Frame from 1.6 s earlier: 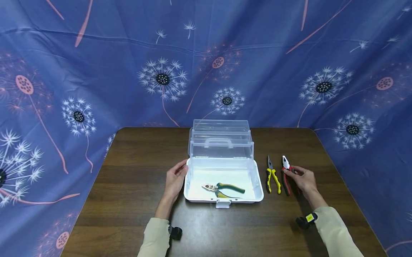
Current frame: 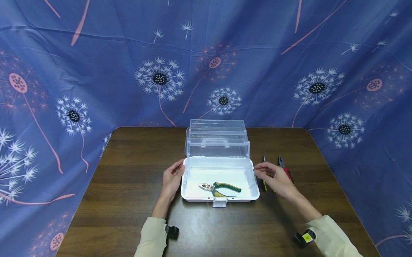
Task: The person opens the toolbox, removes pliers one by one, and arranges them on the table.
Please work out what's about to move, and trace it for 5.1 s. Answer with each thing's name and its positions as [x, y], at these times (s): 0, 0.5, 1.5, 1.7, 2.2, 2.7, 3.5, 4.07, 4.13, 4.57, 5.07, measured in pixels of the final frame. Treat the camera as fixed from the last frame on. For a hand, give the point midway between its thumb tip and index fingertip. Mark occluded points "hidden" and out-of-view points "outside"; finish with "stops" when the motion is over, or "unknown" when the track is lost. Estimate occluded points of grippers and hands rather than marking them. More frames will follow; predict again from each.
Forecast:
green and yellow pliers: [219, 189] [219, 189] [217, 188] [217, 189] [217, 188] [226, 179] [256, 170] [284, 167] [287, 167] [299, 171] hidden
right hand: [259, 171] [239, 181] [219, 191] [218, 194] [217, 194] [225, 182] [259, 164] [289, 160] [291, 161] [304, 166] unknown

